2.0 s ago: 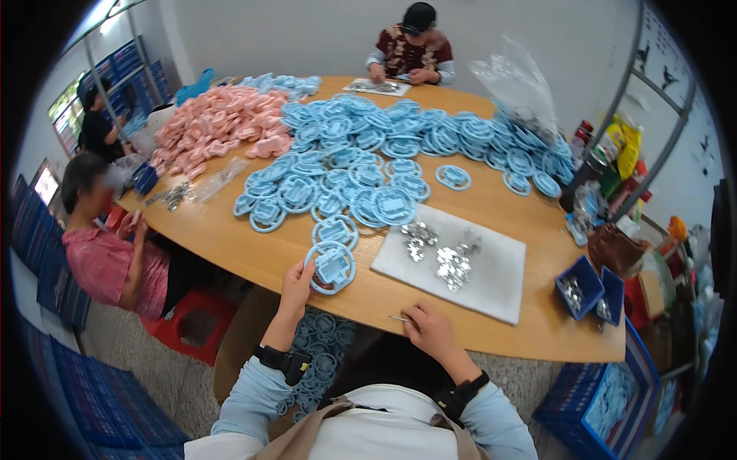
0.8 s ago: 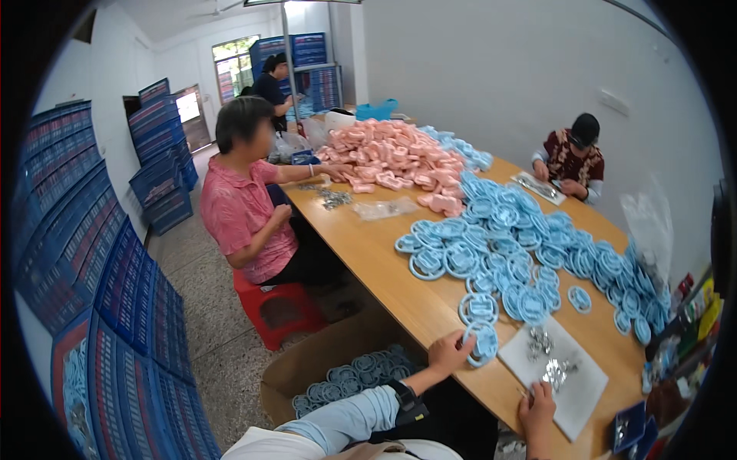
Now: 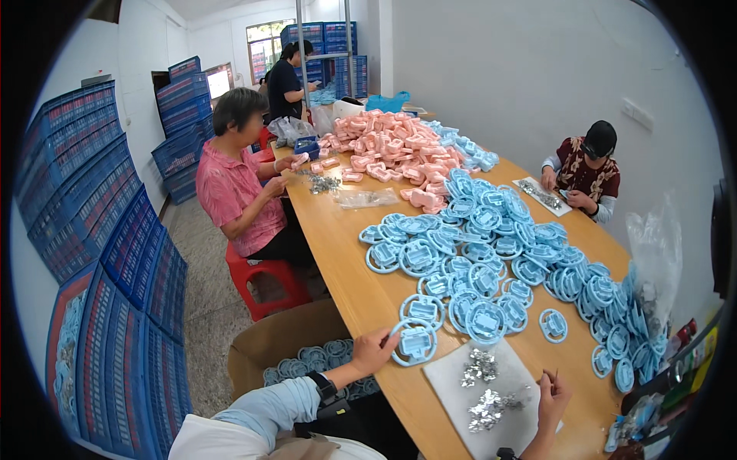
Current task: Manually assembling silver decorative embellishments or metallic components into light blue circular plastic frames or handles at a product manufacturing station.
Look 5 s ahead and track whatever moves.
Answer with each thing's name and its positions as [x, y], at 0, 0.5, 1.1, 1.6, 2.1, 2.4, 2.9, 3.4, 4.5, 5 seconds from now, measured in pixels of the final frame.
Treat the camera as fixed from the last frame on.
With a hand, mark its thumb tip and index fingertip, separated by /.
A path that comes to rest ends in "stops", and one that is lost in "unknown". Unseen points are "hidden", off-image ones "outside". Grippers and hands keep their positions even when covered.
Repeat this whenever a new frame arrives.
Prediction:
light blue plastic ring frame: [413, 342] [409, 334] [410, 341] [410, 341] [410, 341] [410, 341] [414, 342] [407, 344] [475, 396] [471, 400]
thin metal pick tool: [556, 375] [563, 384] [563, 382] [564, 382] [563, 382] [562, 383] [562, 382] [559, 380] [523, 380] [507, 383]
left hand: [398, 337]/[392, 341] [392, 330]/[386, 335] [345, 331]/[328, 315] [258, 415]/[251, 415] [273, 386]/[275, 391] [303, 347]/[305, 348] [412, 344]/[412, 317] [404, 354]/[410, 322] [443, 398]/[450, 367] [428, 396]/[431, 366]
right hand: [544, 377]/[543, 373] [567, 384]/[563, 381] [568, 382]/[564, 379] [567, 383]/[564, 380] [567, 382]/[563, 380] [567, 383]/[563, 381] [566, 383]/[562, 380] [558, 384]/[554, 381] [520, 395]/[520, 391] [505, 401]/[506, 395]

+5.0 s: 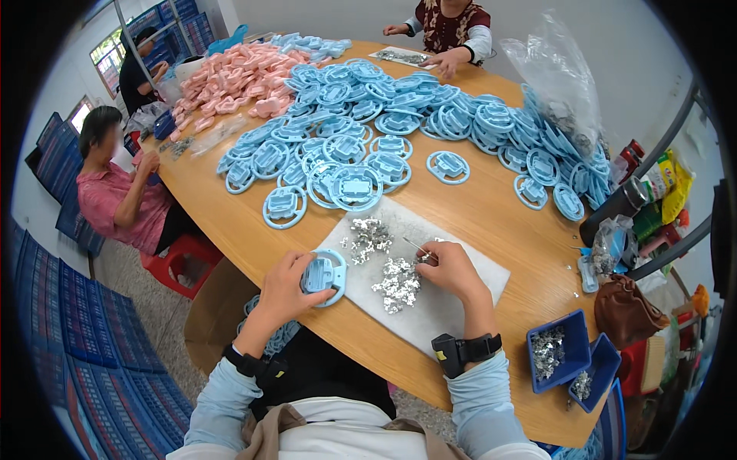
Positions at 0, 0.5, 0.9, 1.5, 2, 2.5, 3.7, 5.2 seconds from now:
light blue plastic ring frame: [322, 277] [312, 295] [312, 295] [312, 295] [312, 295] [320, 293] [278, 318] [310, 306]
thin metal pick tool: [416, 246] [415, 241] [409, 235] [375, 250] [373, 261] [374, 263] hidden [355, 264]
small silver metal contact: hidden [341, 244] [336, 239] [364, 260] [357, 262] [366, 267] hidden hidden
left hand: [329, 292]/[315, 259] [342, 252]/[343, 240] [341, 243]/[339, 237] [360, 258]/[361, 256] [352, 268]/[347, 247] [331, 308]/[327, 262] [369, 276]/[368, 272] [353, 312]/[351, 275]
right hand: [423, 267]/[423, 259] [420, 259]/[423, 251] [409, 253]/[410, 248] [369, 262]/[366, 260] [364, 267]/[366, 267] [370, 272]/[370, 266] [385, 277]/[384, 269] [363, 280]/[366, 274]

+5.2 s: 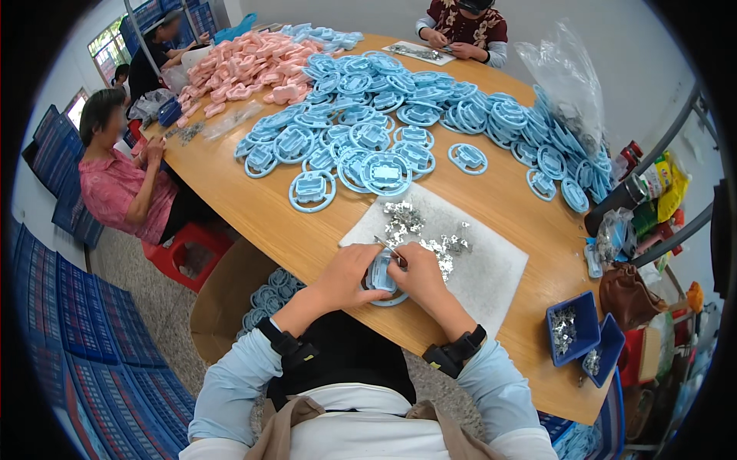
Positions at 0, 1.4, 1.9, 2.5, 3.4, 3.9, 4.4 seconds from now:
light blue plastic ring frame: [383, 277] [374, 279] [360, 268] [377, 274] [386, 273] stops
thin metal pick tool: [386, 247] hidden [423, 246] [426, 238] [395, 248] [387, 260] [386, 272]
left hand: [385, 293]/[384, 257] [363, 284]/[368, 268] [346, 263]/[349, 254] [368, 264]/[372, 261] [379, 264]/[382, 255] [387, 269]/[387, 256] [383, 260]/[388, 254]
right hand: [394, 263]/[395, 257] [417, 252]/[414, 242] [420, 252]/[423, 249] [420, 247]/[423, 244] [400, 256]/[404, 252] [404, 265]/[401, 260] [402, 277]/[395, 258]

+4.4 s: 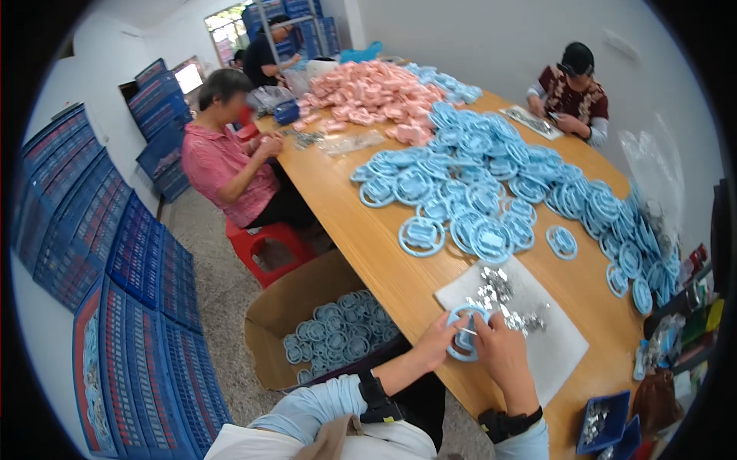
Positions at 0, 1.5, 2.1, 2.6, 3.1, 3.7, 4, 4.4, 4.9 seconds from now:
thin metal pick tool: [466, 330] hidden hidden hidden hidden [546, 297] [535, 295] [528, 288] [496, 318]
left hand: [466, 317]/[470, 313] [460, 314]/[465, 308] [459, 311]/[465, 306] [468, 313]/[477, 316] [468, 311]/[475, 310] [466, 315]/[469, 314] [467, 320]/[469, 320] [485, 327]/[490, 322] [484, 324]/[484, 316]
right hand: [479, 338]/[478, 320] [481, 344]/[482, 318] [484, 336]/[485, 314] [489, 326]/[497, 307] [480, 331]/[491, 308] [550, 313]/[547, 305] [545, 311]/[541, 307] [524, 307]/[524, 303] [492, 322]/[494, 317]

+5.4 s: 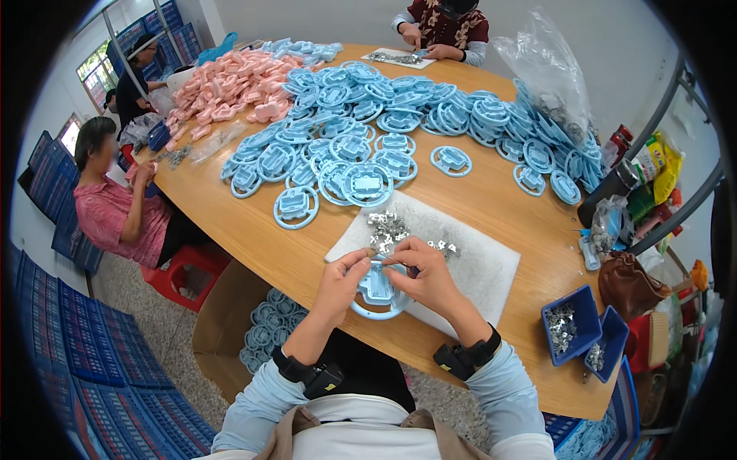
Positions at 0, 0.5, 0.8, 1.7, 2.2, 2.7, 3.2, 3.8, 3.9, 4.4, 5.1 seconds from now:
light blue plastic ring frame: [378, 287] [379, 289] [375, 289] [376, 287] [367, 275] [367, 275] [368, 277] [311, 270] [267, 284] hidden hidden
light blue plastic ring frame: [296, 206] [296, 206] [296, 206] [296, 206] [296, 206] [296, 206] [296, 206] [296, 206] [296, 206] [296, 206] [292, 221]
thin metal pick tool: [386, 263] [372, 285] [383, 278] hidden hidden hidden hidden hidden hidden [416, 225] [408, 254]
left hand: [367, 260]/[374, 253] [372, 264]/[375, 254] [367, 264]/[371, 252] [370, 265]/[379, 267] [352, 258]/[364, 255] [353, 258]/[365, 256] [354, 260]/[365, 257] [293, 254]/[307, 251] [254, 267]/[267, 264] [256, 250]/[243, 232] [296, 228]/[286, 203]
right hand: [388, 274]/[386, 265] [391, 281]/[392, 272] [387, 280]/[389, 263] [385, 275]/[385, 256] [387, 283]/[372, 263] [388, 289]/[372, 267] [389, 290]/[371, 268] [413, 261]/[397, 243] [423, 251]/[411, 234] [432, 241]/[425, 229] [412, 261]/[409, 253]

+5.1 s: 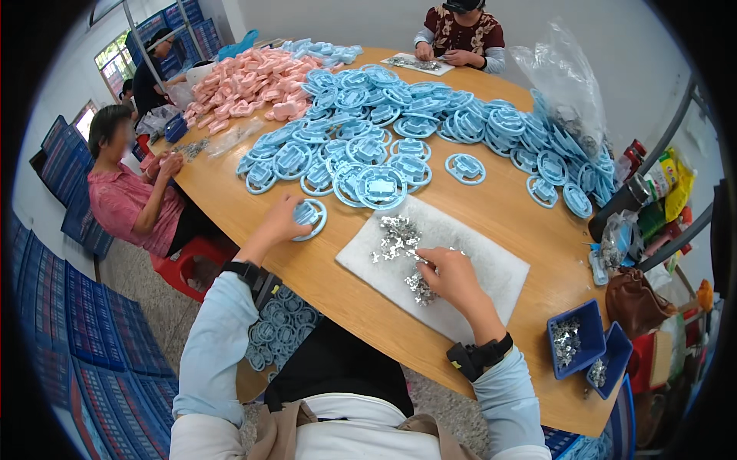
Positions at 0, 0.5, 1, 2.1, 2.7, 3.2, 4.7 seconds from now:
light blue plastic ring frame: [306, 219] [382, 292] [378, 298] [378, 298] [378, 298] [378, 298] [389, 290]
left hand: [309, 227]/[301, 201] [385, 301]/[371, 272] [359, 254]/[363, 248] [391, 263]/[385, 261] [398, 270]/[401, 254] [399, 266]/[399, 251] [392, 311]/[387, 270]
right hand: [422, 266]/[420, 257] [420, 264]/[418, 256] [424, 261]/[420, 253] [404, 271]/[401, 266] [407, 269]/[406, 270] [406, 266]/[408, 261] [417, 262]/[418, 256]

